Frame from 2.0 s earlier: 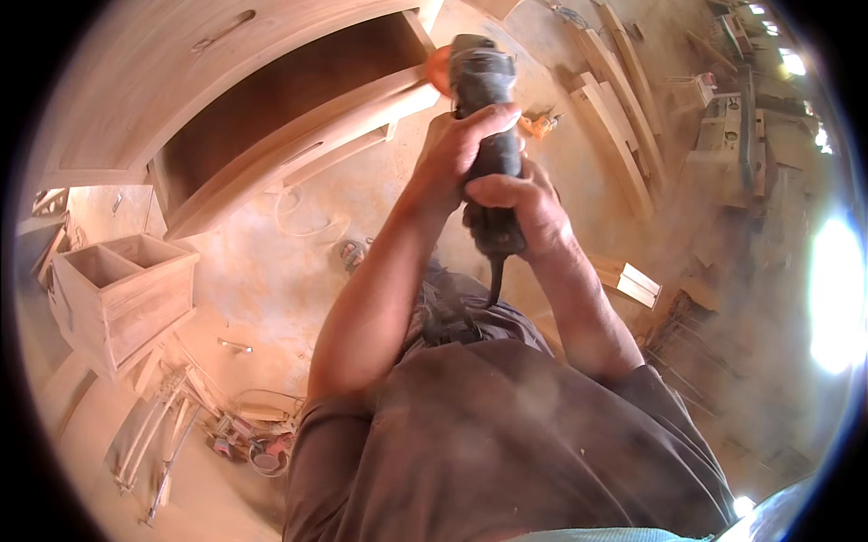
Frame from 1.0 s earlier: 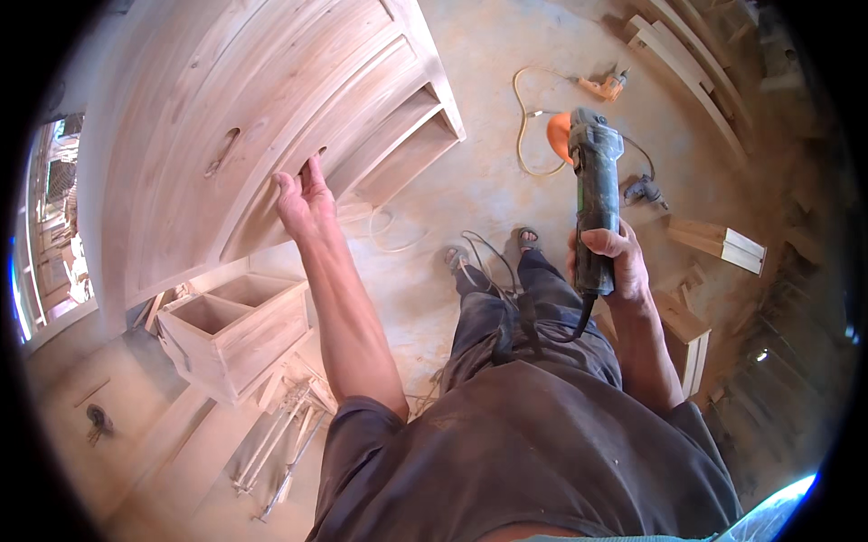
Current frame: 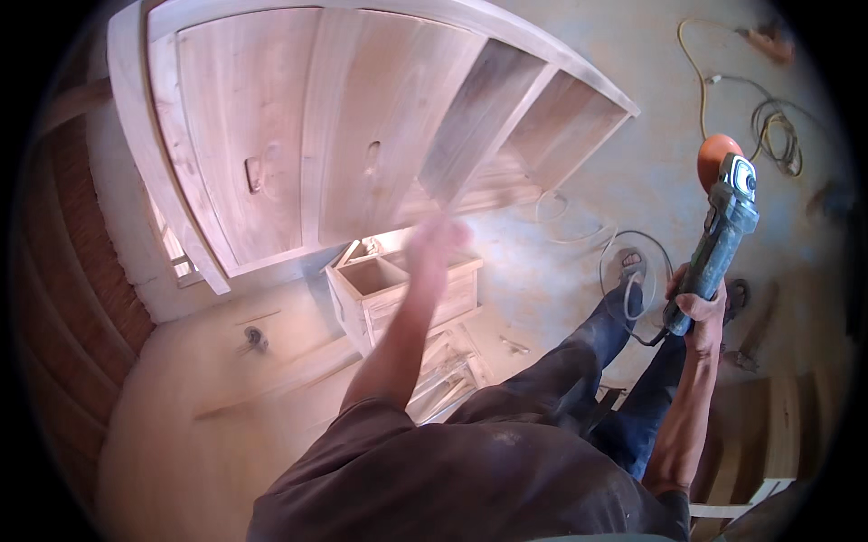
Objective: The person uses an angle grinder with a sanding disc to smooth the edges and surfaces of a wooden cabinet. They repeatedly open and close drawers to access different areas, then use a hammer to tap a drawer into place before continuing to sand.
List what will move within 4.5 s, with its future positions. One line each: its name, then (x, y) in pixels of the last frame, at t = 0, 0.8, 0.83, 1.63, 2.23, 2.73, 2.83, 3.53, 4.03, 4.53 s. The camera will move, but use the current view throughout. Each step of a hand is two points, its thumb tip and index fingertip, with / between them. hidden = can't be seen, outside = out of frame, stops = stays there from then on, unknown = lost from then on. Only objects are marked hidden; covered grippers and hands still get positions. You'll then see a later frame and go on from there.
angle grinder with orange sanding disc: (716, 241) (708, 243) (711, 243) (721, 243) (712, 270) (694, 275) (697, 273) (688, 268) (402, 259) (360, 307)
wide wooden drawer with slot handle: (376, 146) (376, 146) (376, 146) (376, 146) (376, 146) (371, 146) (378, 142) (396, 202) stops
left hand: (447, 224)/(450, 224) (577, 376)/(556, 339) (578, 376)/(556, 339) (582, 370)/(558, 335) (495, 261)/(498, 267) (360, 161)/(387, 152) (365, 156)/(391, 147) (393, 206)/(404, 201) (388, 287)/(436, 275) (347, 289)/(366, 279)
right hand: (682, 297)/(687, 268) (684, 291)/(688, 272) (685, 292)/(689, 273) (697, 292)/(694, 273) (685, 309)/(691, 283) (657, 336)/(669, 299) (653, 337)/(664, 304) (643, 349)/(664, 312) (419, 355)/(453, 307) (358, 347)/(375, 320)

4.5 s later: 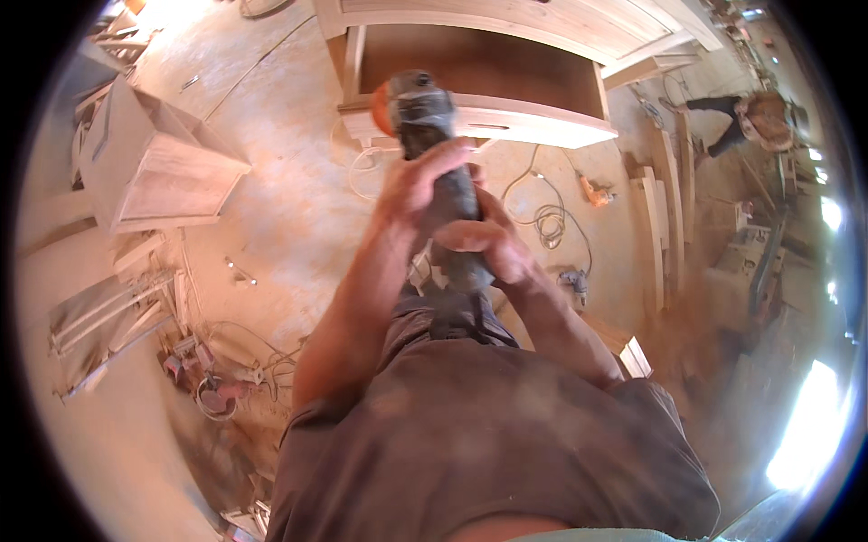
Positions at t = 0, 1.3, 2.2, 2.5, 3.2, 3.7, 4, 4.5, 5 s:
angle grinder with orange sanding disc: (441, 176) (629, 193) (502, 154) (434, 152) (469, 160) (556, 176) (597, 185) (639, 193) (630, 189)
left hand: (459, 145)/(466, 154) (643, 178)/(638, 186) (522, 132)/(524, 147) (450, 126)/(454, 139) (486, 135)/(488, 148) (569, 154)/(565, 163) (610, 166)/(605, 174) (653, 181)/(646, 188) (648, 180)/(641, 189)
right hand: (449, 235)/(436, 204) (627, 221)/(614, 210) (507, 203)/(489, 191) (442, 203)/(431, 190) (480, 211)/(464, 192) (557, 221)/(546, 196) (595, 221)/(585, 201) (635, 217)/(623, 206) (627, 220)/(613, 208)

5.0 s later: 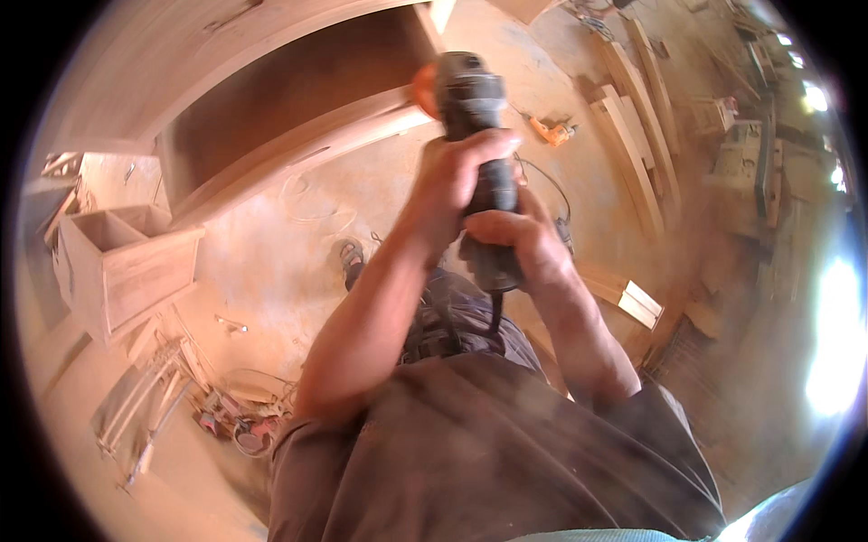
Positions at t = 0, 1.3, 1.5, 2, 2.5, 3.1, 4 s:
angle grinder with orange sanding disc: (483, 163) (219, 249) (198, 260) (210, 263) (307, 219) (538, 179) (543, 222)
wide wooden drawer with slot handle: (301, 144) (301, 144) (301, 144) (301, 144) (301, 144) (301, 144) (292, 76)
left hand: (507, 138)/(510, 152) (210, 216)/(232, 217) (192, 232)/(209, 230) (200, 238)/(219, 239) (312, 192)/(335, 205) (554, 150)/(551, 170) (257, 91)/(276, 79)
right hand: (475, 218)/(470, 196) (219, 306)/(233, 266) (203, 316)/(216, 277) (217, 322)/(230, 280) (303, 294)/(316, 245) (521, 217)/(509, 202) (532, 250)/(514, 245)

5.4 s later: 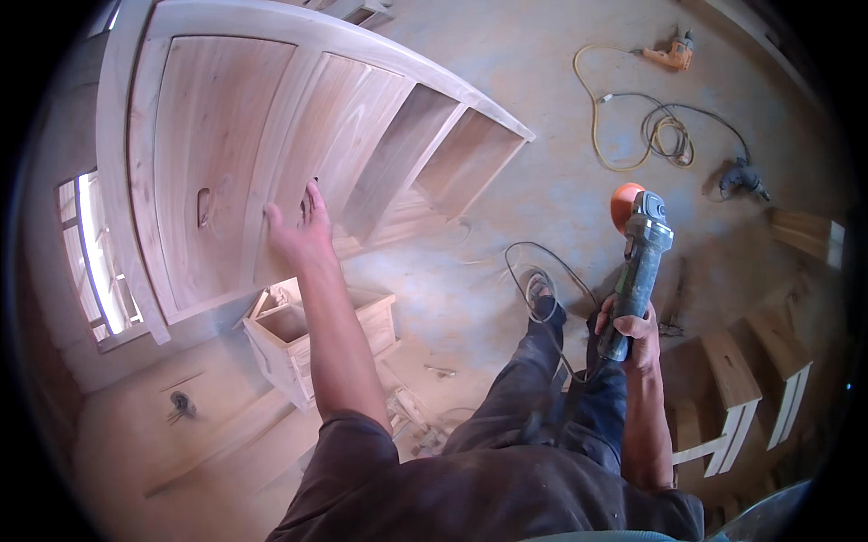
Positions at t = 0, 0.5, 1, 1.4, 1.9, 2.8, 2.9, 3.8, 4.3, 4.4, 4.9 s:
angle grinder with orange sanding disc: (637, 268) (645, 282) (599, 194) (566, 170) (580, 177) (585, 190) (588, 180) (578, 174) (578, 175) (575, 176) (585, 185)
wide wooden drawer with slot handle: (323, 169) (337, 201) (337, 225) stops
left hand: (267, 204)/(287, 193) (312, 222)/(336, 216) (577, 191)/(603, 212) (569, 137)/(584, 156) (576, 140)/(591, 164) (582, 159)/(594, 179) (588, 156)/(598, 178) (578, 147)/(588, 166) (570, 143)/(586, 163) (570, 147)/(586, 166) (578, 149)/(590, 169)
right hand: (621, 324)/(611, 301) (628, 347)/(619, 313) (631, 225)/(588, 243) (590, 195)/(570, 219) (603, 192)/(582, 223) (596, 192)/(585, 226) (604, 194)/(590, 228) (597, 200)/(583, 224) (591, 195)/(578, 222) (591, 199)/(577, 222) (593, 186)/(581, 220)

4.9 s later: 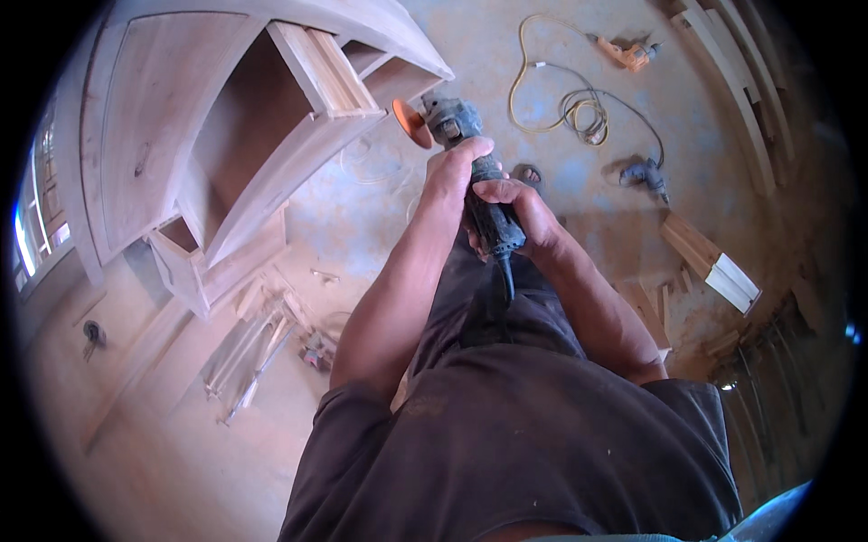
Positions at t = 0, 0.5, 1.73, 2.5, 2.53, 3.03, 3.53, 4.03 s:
angle grinder with orange sanding disc: (477, 169) (469, 164) (527, 186) (497, 223) (497, 222) (446, 198) (380, 226) (307, 300)
wide wooden drawer with slot handle: (266, 179) (266, 179) (274, 165) (255, 94) (255, 92) (245, 115) stops
left hand: (483, 137)/(488, 152) (477, 136)/(484, 152) (254, 199)/(269, 179) (223, 120)/(240, 101) (224, 121)/(239, 102) (429, 203)/(445, 198) (399, 238)/(409, 234) (315, 302)/(320, 296)
right hand: (481, 178)/(465, 197) (479, 183)/(460, 202) (532, 209)/(507, 210) (488, 254)/(469, 245) (488, 253)/(470, 245) (432, 250)/(438, 226) (390, 285)/(411, 239) (289, 207)/(292, 194)

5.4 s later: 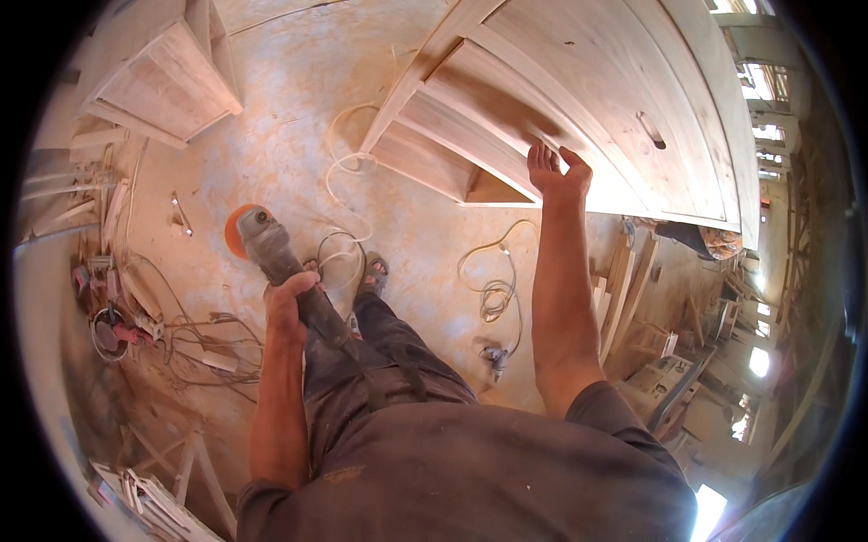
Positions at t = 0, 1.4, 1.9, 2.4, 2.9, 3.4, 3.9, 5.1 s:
angle grinder with orange sanding disc: (287, 271) (244, 276) (184, 229) (198, 199) (292, 198) (334, 168) stops
wide wooden drawer with slot handle: (536, 135) (541, 135) (553, 151) (530, 186) stops
left hand: (309, 276)/(310, 266) (262, 276)/(269, 270) (192, 227)/(204, 228) (207, 203)/(224, 181) (292, 224)/(311, 224) (333, 202)/(333, 200) stops
right hand: (561, 150)/(549, 152) (575, 132)/(544, 137) (561, 140)/(547, 142) (426, 215)/(422, 208) (247, 274)/(295, 231) (269, 225)/(321, 210) (261, 220)/(315, 213) (261, 215)/(312, 211)

